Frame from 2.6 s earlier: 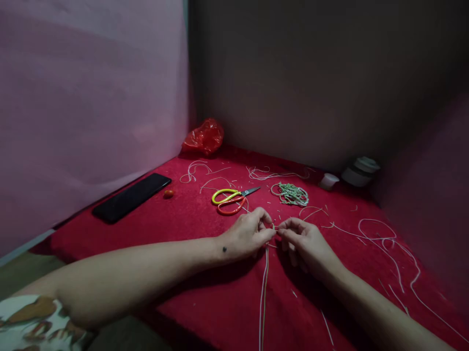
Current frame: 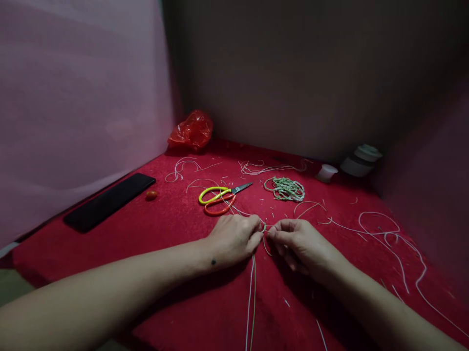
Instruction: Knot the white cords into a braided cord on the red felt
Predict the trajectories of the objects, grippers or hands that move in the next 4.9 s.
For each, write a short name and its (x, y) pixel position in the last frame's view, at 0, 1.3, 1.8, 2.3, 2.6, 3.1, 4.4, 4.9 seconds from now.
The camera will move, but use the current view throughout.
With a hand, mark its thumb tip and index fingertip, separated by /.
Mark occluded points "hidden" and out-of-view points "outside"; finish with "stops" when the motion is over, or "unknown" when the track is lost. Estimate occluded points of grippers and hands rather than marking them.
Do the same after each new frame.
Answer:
right hand: (267, 231)/(275, 245) (270, 231)/(267, 238) (269, 230)/(270, 241) (269, 232)/(268, 241) (269, 236)/(272, 244) (270, 233)/(271, 240) (269, 232)/(267, 240) (269, 232)/(266, 240)

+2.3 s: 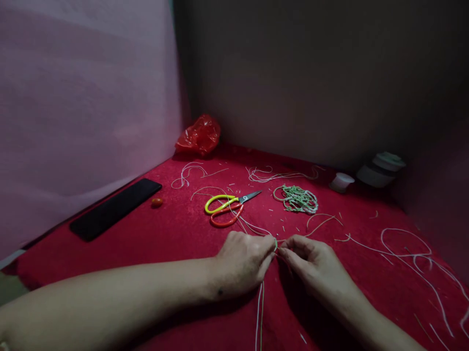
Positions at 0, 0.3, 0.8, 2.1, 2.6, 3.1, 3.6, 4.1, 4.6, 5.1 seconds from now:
left hand: (270, 253)/(267, 256) (270, 253)/(266, 256) (271, 252)/(268, 255) (272, 252)/(267, 254) (271, 253)/(267, 259) (271, 251)/(267, 256) (272, 252)/(267, 255) (271, 252)/(266, 255) (263, 248)/(273, 247) (265, 244)/(272, 242)
right hand: (281, 249)/(280, 258) (281, 254)/(284, 263) (282, 250)/(284, 258) (281, 249)/(279, 257) (280, 248)/(278, 257) (282, 249)/(278, 256) (283, 251)/(278, 257) (281, 252)/(278, 257) (289, 248)/(286, 242) (296, 250)/(290, 245)

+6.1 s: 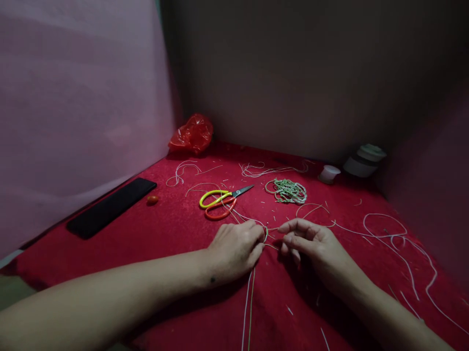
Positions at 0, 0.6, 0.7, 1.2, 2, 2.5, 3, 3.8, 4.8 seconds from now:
left hand: (260, 244)/(259, 245) (260, 244)/(259, 246) (260, 243)/(259, 246) (263, 240)/(260, 245) (248, 234)/(246, 237) (248, 232)/(245, 236) (256, 228)/(257, 232) (262, 250)/(255, 247) (262, 247)/(256, 249)
right hand: (282, 235)/(279, 233) (280, 235)/(276, 232) (280, 234)/(277, 232) (282, 235)/(278, 230) (289, 236)/(279, 225) (280, 236)/(276, 222) (272, 237)/(271, 221) (273, 234)/(273, 219) (363, 206)/(359, 199)

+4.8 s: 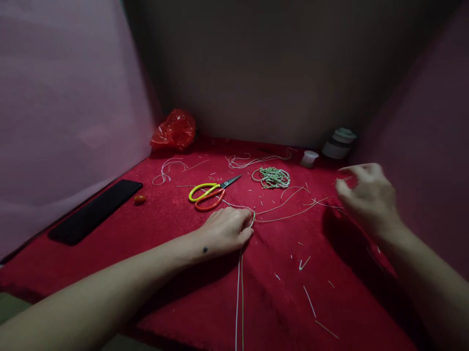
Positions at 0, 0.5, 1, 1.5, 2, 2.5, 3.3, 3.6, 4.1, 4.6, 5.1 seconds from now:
left hand: (251, 230)/(246, 232) (250, 223)/(246, 228) (250, 225)/(247, 229) (251, 224)/(247, 229) (250, 225)/(247, 233) (249, 225)/(247, 233) (252, 226)/(247, 231) (252, 222)/(248, 228) stops
right hand: (336, 182)/(332, 177) (261, 220)/(260, 225) (266, 216)/(262, 219) (260, 219)/(259, 223) (259, 218)/(258, 222) (260, 218)/(258, 222) (260, 218)/(258, 222) (259, 219)/(257, 223) (260, 219)/(257, 221) (260, 220)/(254, 219) (261, 221)/(257, 221)

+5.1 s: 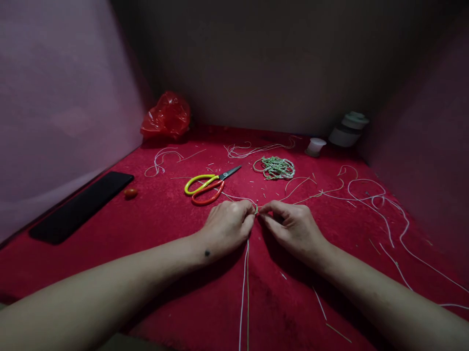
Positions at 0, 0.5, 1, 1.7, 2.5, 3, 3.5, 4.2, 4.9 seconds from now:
right hand: (264, 216)/(259, 215) (263, 210)/(259, 218) (262, 209)/(262, 220) (262, 212)/(257, 215) (264, 217)/(257, 218) (268, 220)/(255, 219) (260, 212)/(259, 224) (257, 210)/(264, 225) (259, 213)/(266, 221)

